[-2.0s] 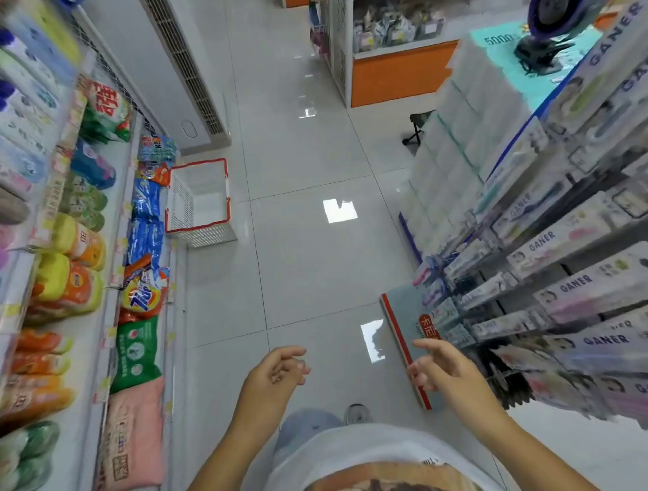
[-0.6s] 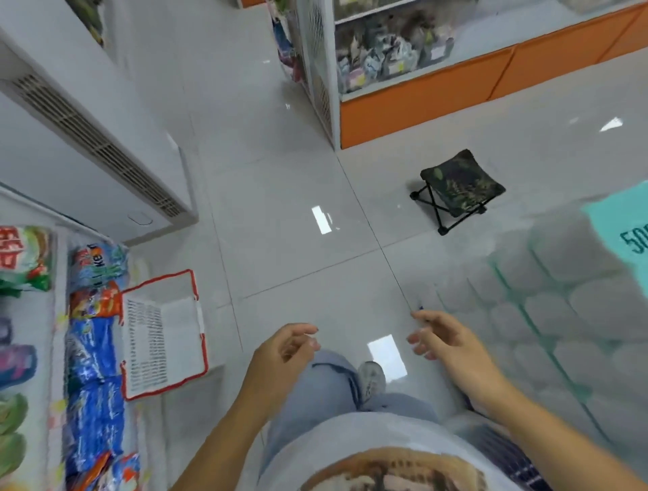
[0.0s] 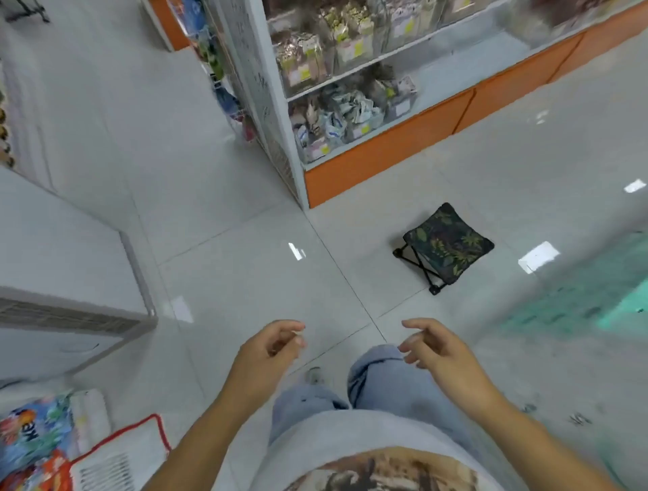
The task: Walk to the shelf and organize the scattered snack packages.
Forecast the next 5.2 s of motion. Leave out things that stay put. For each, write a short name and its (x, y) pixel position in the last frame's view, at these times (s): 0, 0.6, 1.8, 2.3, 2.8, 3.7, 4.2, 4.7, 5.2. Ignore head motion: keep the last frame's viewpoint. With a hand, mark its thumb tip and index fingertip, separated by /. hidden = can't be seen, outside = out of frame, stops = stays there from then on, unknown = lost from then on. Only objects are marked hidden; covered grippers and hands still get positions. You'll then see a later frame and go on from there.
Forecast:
blue and white plum packet: hidden hidden hidden hidden (327, 136) (327, 134) (314, 126) (334, 114) (352, 104)
blue and white plum packet: hidden hidden hidden hidden hidden hidden (344, 123) (361, 98) (364, 102)
left hand: (298, 340)/(305, 330) (350, 150)/(354, 143) (375, 53)/(374, 49) (327, 133)/(318, 132) (328, 137)/(318, 134) (322, 135)/(317, 130) (316, 120)/(311, 117) (334, 108)/(332, 103) (352, 103)/(347, 92)
right hand: (413, 345)/(401, 329) (423, 138)/(415, 129) (418, 29)/(411, 30) (341, 113)/(338, 117) (330, 135)/(331, 135) (329, 137)/(331, 131) (335, 129)/(329, 113) (360, 88)/(354, 84) (354, 99)/(352, 90)

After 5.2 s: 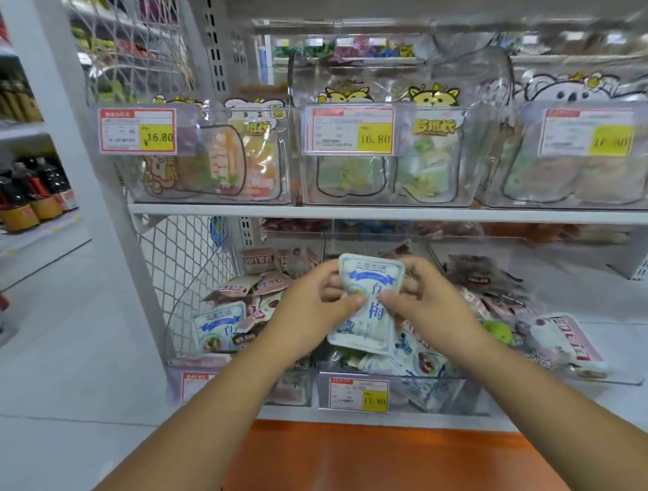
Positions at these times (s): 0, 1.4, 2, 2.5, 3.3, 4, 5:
blue and white plum packet: (367, 302) (239, 296) (147, 320) (324, 287) (347, 281) (347, 287) (347, 287)
blue and white plum packet: (373, 306) (348, 343) stops
blue and white plum packet: (220, 326) (220, 326) (219, 295) (368, 289) (388, 289) (402, 289) (402, 289)
clear packet with green plum picture: hidden hidden hidden hidden hidden (256, 355) (441, 317)
clear packet with green plum picture: (498, 330) (498, 330) (498, 330) (498, 330) hidden hidden (526, 319)
left hand: (365, 298)/(361, 267) (242, 317)/(235, 307) (152, 343)/(144, 332) (332, 302)/(314, 272) (246, 337)/(251, 312) (240, 328)/(247, 321) (442, 305)/(437, 299)
right hand: (378, 292)/(383, 269) (248, 266)/(245, 277) (219, 305)/(228, 299) (351, 285)/(359, 272) (365, 294)/(347, 270) (249, 335)/(254, 338) (531, 286)/(555, 251)

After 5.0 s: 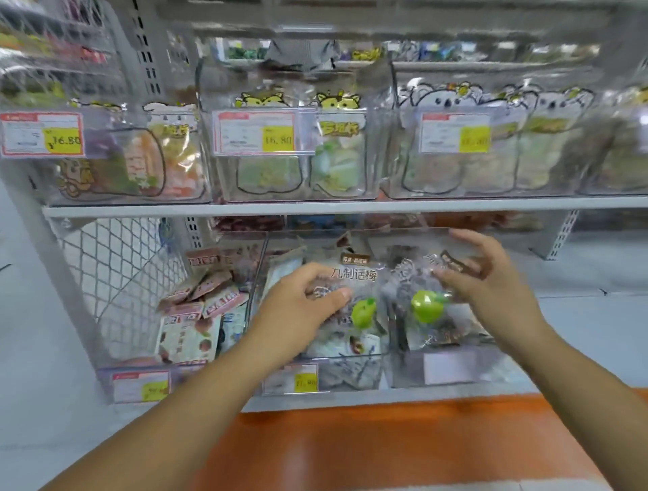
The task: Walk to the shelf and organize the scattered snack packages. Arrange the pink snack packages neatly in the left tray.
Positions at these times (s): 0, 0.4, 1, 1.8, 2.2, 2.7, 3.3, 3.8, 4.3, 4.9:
blue and white plum packet: (325, 278) (325, 278) (339, 280) hidden hidden hidden (340, 282) (331, 283) (323, 284) hidden
clear packet with green plum picture: (349, 299) (402, 293) (415, 289) hidden hidden (418, 303) (418, 303) hidden hidden hidden
clear packet with green plum picture: (427, 296) (437, 297) (421, 317) hidden hidden hidden hidden hidden hidden hidden
clear packet of dark plums: hidden hidden hidden (234, 265) (225, 251) (266, 264) (417, 273) (436, 275) (436, 275) hidden
blue and white plum packet: hidden hidden hidden (229, 327) (239, 329) (216, 304) (290, 292) (349, 303) (352, 316) (318, 330)
left hand: (350, 288)/(344, 282) (398, 283)/(388, 273) (339, 305)/(344, 263) (206, 312)/(208, 282) (244, 328)/(255, 290) (219, 300)/(205, 293) (287, 252)/(275, 259) (353, 269)/(343, 262) (318, 297)/(326, 270) (201, 319)/(205, 289)
right hand: (429, 267)/(443, 235) (440, 261)/(432, 247) (415, 270)/(428, 249) (231, 265)/(229, 259) (248, 244)/(226, 234) (288, 263)/(272, 248) (439, 265)/(428, 251) (369, 322)/(364, 276) (350, 331)/(358, 304) (238, 302)/(227, 300)

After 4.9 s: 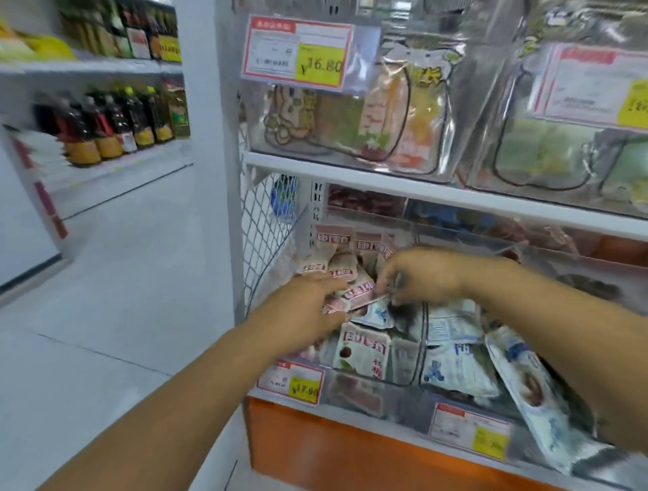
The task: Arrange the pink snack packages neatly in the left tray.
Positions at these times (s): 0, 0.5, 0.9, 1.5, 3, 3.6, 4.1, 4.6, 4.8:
blue and white plum packet: (373, 314) (372, 309) (339, 258) (283, 257) (283, 259) (283, 263) (421, 322) (498, 293) (524, 315)
blue and white plum packet: hidden hidden hidden hidden hidden (357, 238) (468, 293) (571, 324) (542, 325)
left hand: (348, 312)/(351, 277) (344, 317)/(346, 273) (327, 260)/(330, 257) (268, 255)/(264, 261) (268, 257)/(271, 257) (269, 258)/(264, 264) (423, 284)/(416, 266) (526, 315)/(483, 242) (556, 333)/(542, 261)
right hand: (390, 303)/(373, 297) (370, 295)/(367, 298) (357, 237)/(348, 233) (347, 301)/(308, 297) (338, 283)/(350, 289) (366, 243)/(374, 240) (500, 286)/(509, 298) (610, 325)/(585, 305) (578, 322)/(555, 316)

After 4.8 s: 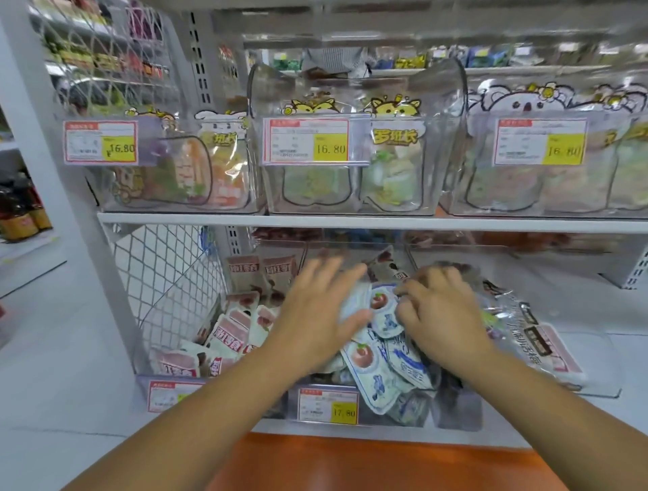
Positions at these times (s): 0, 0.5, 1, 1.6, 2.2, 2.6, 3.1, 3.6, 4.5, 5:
blue and white plum packet: (354, 302) (315, 298) (311, 302) (306, 308) (314, 266) (305, 284) (305, 284) hidden hidden hidden
blue and white plum packet: (385, 307) (386, 312) (389, 318) (339, 318) (334, 302) (325, 328) (327, 308) (331, 312) (339, 320) (333, 313)
pink and white snack packet: (387, 265) (381, 265) (375, 268) (247, 294) (227, 315) stops
clear packet with green plum picture: hidden hidden hidden hidden (288, 359) (288, 359) (288, 359) (361, 316) (464, 320) (464, 320)
left hand: (375, 310)/(363, 256) (387, 350)/(388, 304) (384, 325)/(363, 275) (248, 290)/(229, 264) (305, 339)/(303, 289) (306, 346)/(302, 291) (305, 351)/(308, 301) (366, 313)/(361, 281) (337, 348)/(354, 293) (330, 324)/(324, 301)
right hand: (406, 299)/(403, 298) (380, 282)/(406, 276) (382, 269)/(395, 252) (329, 378)/(310, 314) (353, 320)/(342, 270) (332, 358)/(320, 324) (337, 332)/(331, 335) (388, 324)/(388, 253) (362, 356)/(353, 345) (333, 314)/(330, 300)

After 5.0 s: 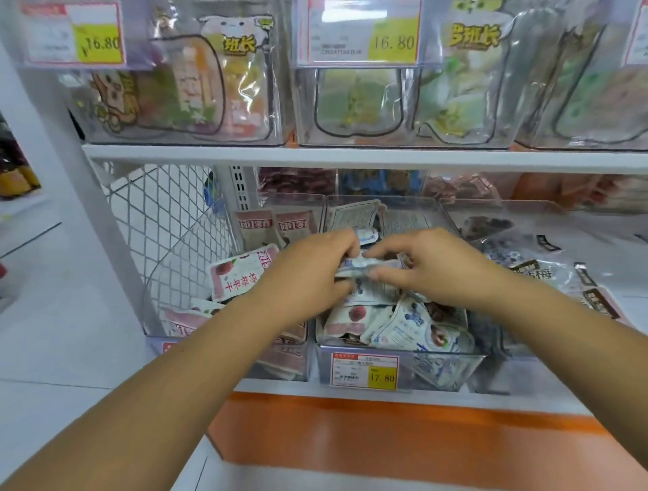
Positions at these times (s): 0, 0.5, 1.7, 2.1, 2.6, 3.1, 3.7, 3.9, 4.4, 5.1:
blue and white plum packet: (364, 271) (356, 256) (353, 301) (360, 300) (372, 284) hidden hidden hidden hidden hidden
pink and white snack packet: (356, 321) (346, 321) (260, 254) (246, 275) (246, 275) (246, 275) hidden hidden hidden hidden
pink and white snack packet: hidden hidden hidden (392, 296) (409, 301) (382, 239) (286, 263) (229, 278) stops
pink and white snack packet: hidden hidden hidden hidden hidden hidden (391, 293) (391, 293) (365, 247) (258, 269)
left hand: (360, 283)/(355, 258) (352, 267)/(355, 241) (274, 259)/(257, 212) (368, 321)/(368, 269) (397, 303)/(395, 259) (380, 254)/(381, 240) (311, 249)/(298, 216) (377, 305)/(380, 259) (360, 254)/(365, 234) (366, 293)/(375, 256)
right hand: (366, 272)/(361, 257) (357, 338)/(336, 312) (393, 305)/(379, 299) (398, 324)/(381, 276) (411, 287)/(395, 276) (402, 207)/(406, 204) (397, 289)/(390, 268) (400, 294)/(396, 280) (402, 218)/(397, 214) (388, 283)/(390, 274)

